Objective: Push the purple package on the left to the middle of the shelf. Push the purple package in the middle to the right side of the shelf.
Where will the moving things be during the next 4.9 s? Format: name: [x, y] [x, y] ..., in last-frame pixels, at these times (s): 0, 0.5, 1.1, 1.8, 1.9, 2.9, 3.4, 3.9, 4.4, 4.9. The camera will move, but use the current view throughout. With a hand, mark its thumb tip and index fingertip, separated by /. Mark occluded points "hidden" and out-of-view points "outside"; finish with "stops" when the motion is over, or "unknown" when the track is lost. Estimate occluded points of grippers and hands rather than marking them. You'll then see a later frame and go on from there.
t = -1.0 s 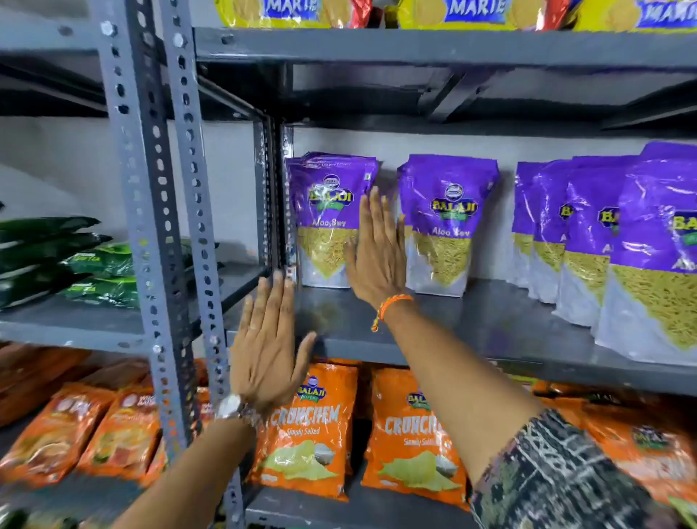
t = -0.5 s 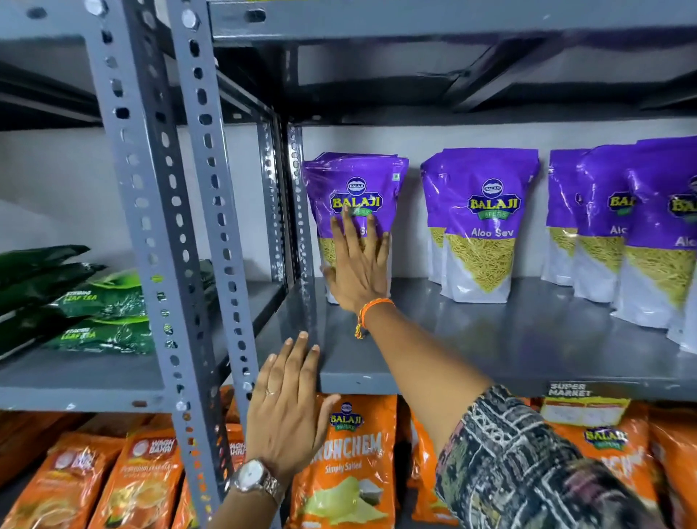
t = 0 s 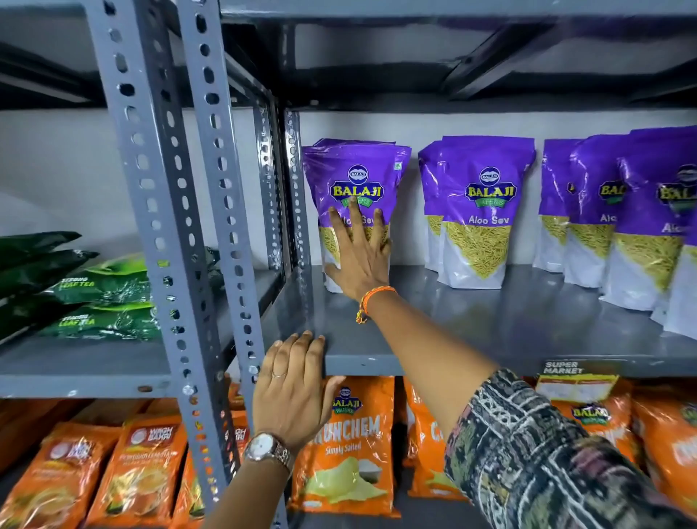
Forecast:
purple Balaji Aloo Sev pouch: [357, 218] [369, 227] [389, 250] [377, 238] stops
purple Balaji Aloo Sev pouch: [484, 213] [484, 213] [484, 213] [484, 213] [484, 213] [484, 213] [486, 213] [471, 214] [477, 216] [507, 224]
left hand: [338, 366]/[311, 337] [337, 367]/[310, 342] [326, 371]/[310, 346] [332, 374]/[312, 347] [332, 373]/[312, 346] [377, 381]/[352, 341] [493, 363]/[461, 319] [492, 363]/[457, 328] [492, 362]/[456, 336] [493, 365]/[458, 342]
right hand: [328, 269]/[335, 212] [338, 289]/[345, 220] [348, 332]/[356, 244] [341, 320]/[354, 235] [338, 317]/[351, 235] [480, 231]/[506, 184] [481, 244]/[497, 201] [452, 257]/[463, 214] [458, 266]/[470, 212] [487, 284]/[508, 217]

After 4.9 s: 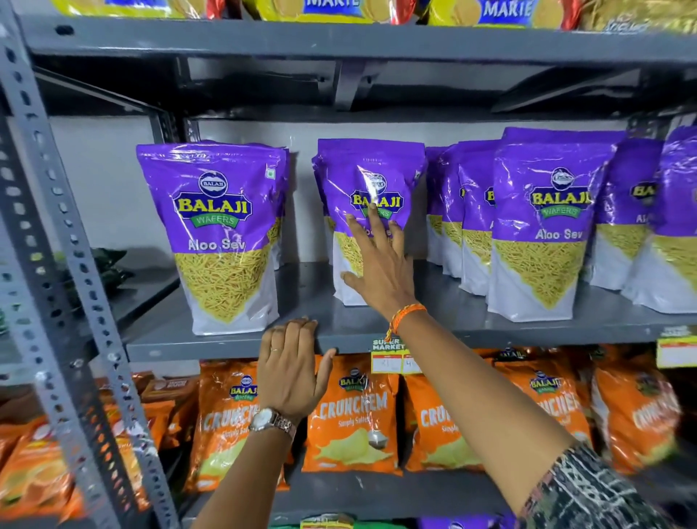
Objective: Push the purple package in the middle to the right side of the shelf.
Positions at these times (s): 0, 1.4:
purple Balaji Aloo Sev pouch: [372, 222] [380, 235]
left hand: [330, 344]/[308, 326] [317, 332]/[309, 302]
right hand: [344, 275]/[354, 217] [346, 280]/[380, 216]

